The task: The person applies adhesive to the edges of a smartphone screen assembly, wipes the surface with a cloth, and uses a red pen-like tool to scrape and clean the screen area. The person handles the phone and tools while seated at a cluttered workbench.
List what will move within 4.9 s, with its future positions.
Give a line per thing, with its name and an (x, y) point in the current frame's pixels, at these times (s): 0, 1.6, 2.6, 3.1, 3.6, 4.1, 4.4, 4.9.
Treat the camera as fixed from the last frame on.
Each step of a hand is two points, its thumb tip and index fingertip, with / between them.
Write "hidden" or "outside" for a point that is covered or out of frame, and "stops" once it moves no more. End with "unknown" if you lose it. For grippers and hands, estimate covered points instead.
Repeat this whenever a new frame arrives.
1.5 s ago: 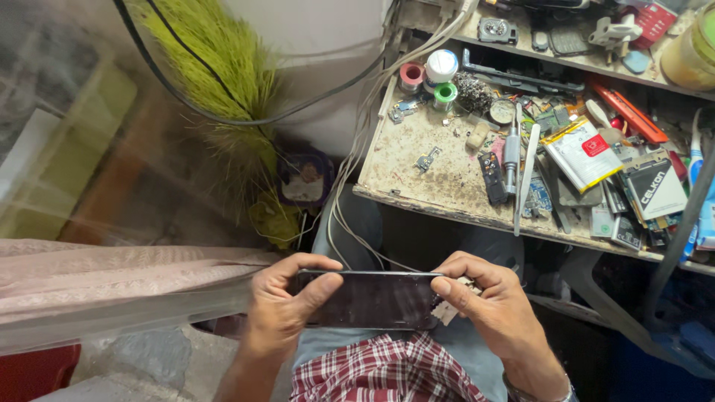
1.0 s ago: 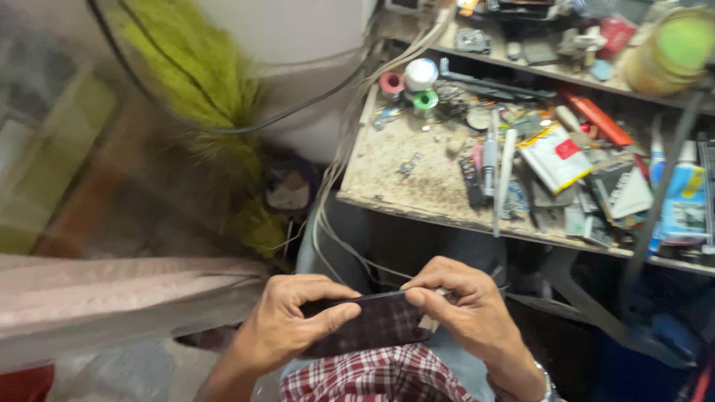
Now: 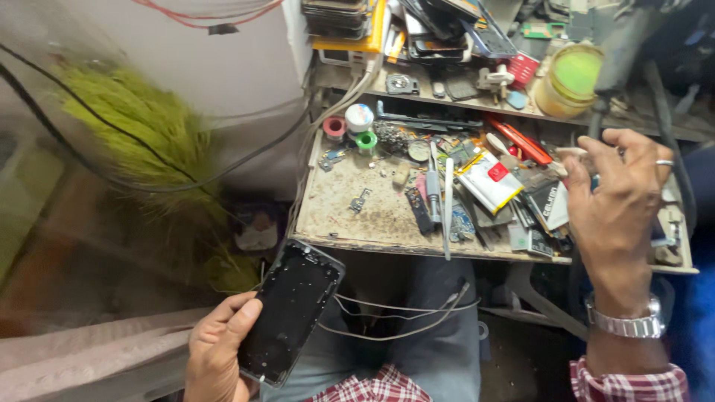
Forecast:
black smartphone frame: (288, 313) (305, 255) (276, 263) (290, 242) (301, 191) (331, 207) (316, 226) (320, 238)
dirty beige cloth: (565, 163) (526, 167) stops
red pen-like utility knife: (520, 140) (580, 217) (400, 234) (387, 173) (397, 188) (407, 203) (413, 212) (400, 219)
left hand: (255, 307)/(262, 294) (278, 256)/(272, 229) (238, 270)/(223, 243) (256, 249)/(239, 228) (287, 208)/(280, 194) (296, 222)/(286, 207) (282, 233)/(287, 220) (283, 241)/(290, 232)
right hand: (568, 160)/(583, 145) (629, 211)/(629, 195) (365, 219)/(371, 205) (338, 163)/(322, 134) unknown

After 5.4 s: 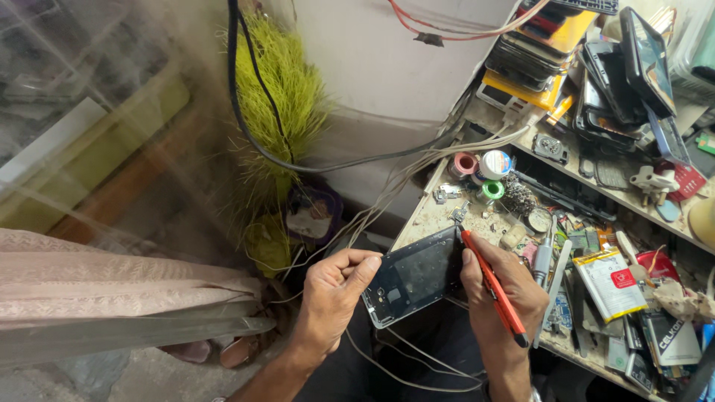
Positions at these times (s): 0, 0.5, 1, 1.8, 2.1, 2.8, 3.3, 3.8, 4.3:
red pen-like utility knife: (494, 287) (486, 291) (501, 291) (490, 295) (492, 294) (487, 297) (483, 296) (475, 302) (481, 298)
right hand: (469, 255)/(477, 234) (457, 261)/(465, 238) (471, 256)/(477, 237) (463, 265)/(469, 244) (463, 263)/(468, 243) (458, 265)/(462, 243) (452, 265)/(456, 246) (448, 266)/(451, 248) (453, 262)/(457, 245)

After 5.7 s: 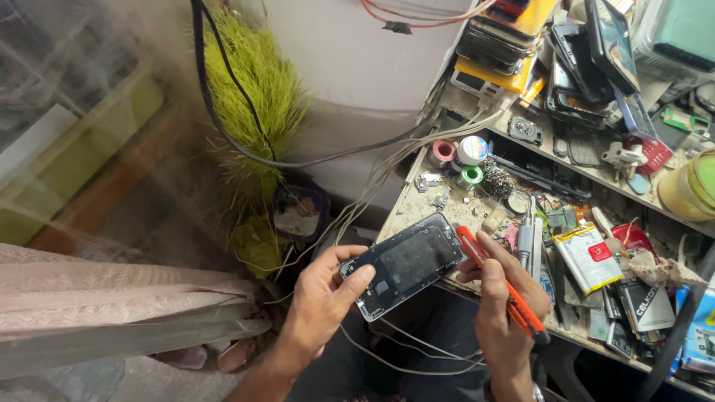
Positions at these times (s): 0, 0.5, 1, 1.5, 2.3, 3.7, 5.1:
red pen-like utility knife: (503, 285) (469, 350) (444, 357) (481, 269) (470, 268) (487, 274) (464, 276)
left hand: (369, 271)/(370, 252) (378, 317)/(378, 298) (355, 326)/(355, 325) (361, 271)/(349, 236) (366, 267)/(368, 251) stops
right hand: (491, 261)/(480, 237) (466, 344)/(454, 316) (467, 357)/(436, 323) (475, 264)/(479, 248) (463, 261)/(465, 246) (465, 248)/(468, 234) (446, 252)/(448, 235)

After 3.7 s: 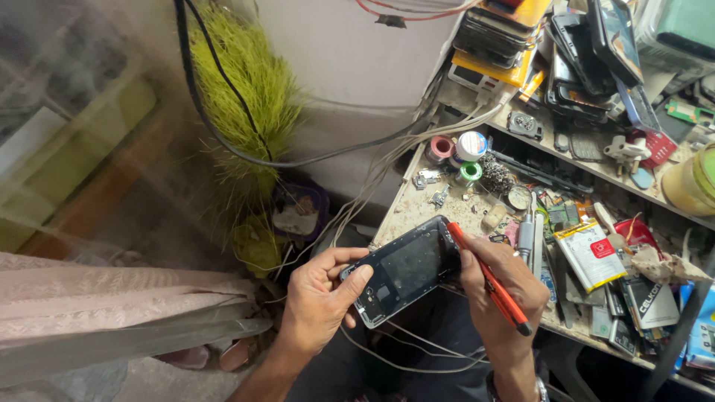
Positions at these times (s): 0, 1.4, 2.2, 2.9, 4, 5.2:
red pen-like utility knife: (489, 277) (465, 280) (476, 272) (467, 280) (454, 288) (451, 294)
right hand: (466, 250)/(469, 236) (447, 254)/(449, 237) (455, 247)/(459, 231) (446, 258)/(445, 239) (429, 266)/(429, 246) (426, 269)/(426, 252)

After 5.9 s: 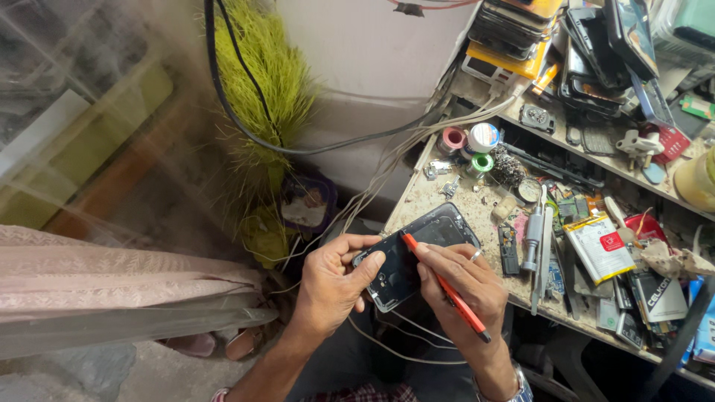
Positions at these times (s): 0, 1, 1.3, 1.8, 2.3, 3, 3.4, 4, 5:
red pen-like utility knife: (446, 287) (451, 293) (484, 296) (470, 279) (481, 286) (440, 339) (418, 304) (414, 304) (445, 284)
left hand: (380, 255)/(384, 242) (382, 256)/(379, 237) (388, 256)/(377, 230) (375, 235)/(367, 233) (354, 255)/(345, 232) (318, 302)/(327, 311) (362, 282)/(360, 243) (359, 275)/(368, 253) (362, 276)/(371, 254)
right hand: (420, 264)/(422, 244) (424, 268)/(426, 251) (459, 270)/(459, 254) (445, 257)/(454, 238) (449, 265)/(457, 251) (412, 330)/(406, 309) (389, 288)/(391, 266) (383, 288)/(385, 268) (419, 262)/(422, 246)

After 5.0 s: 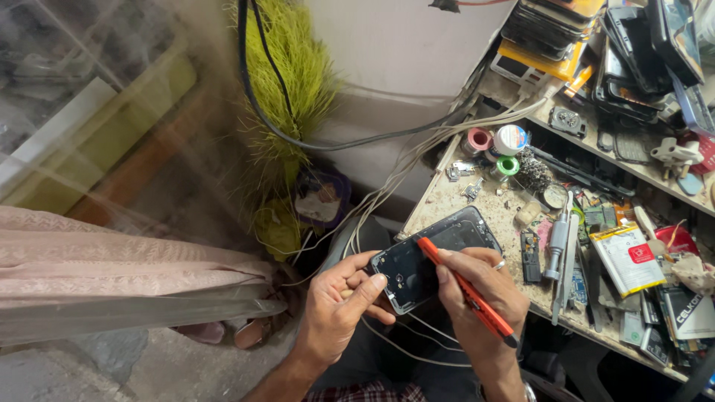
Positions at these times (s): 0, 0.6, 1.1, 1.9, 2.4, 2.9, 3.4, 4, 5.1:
red pen-like utility knife: (467, 290) (486, 280) (497, 272) (438, 308) (433, 308) (484, 284) (514, 268) (500, 275) (453, 297)
right hand: (440, 266)/(444, 250) (462, 255)/(467, 241) (472, 248)/(478, 234) (410, 283)/(415, 268) (403, 284)/(408, 267) (458, 259)/(465, 243) (491, 243)/(496, 230) (478, 247)/(487, 233) (432, 270)/(439, 253)

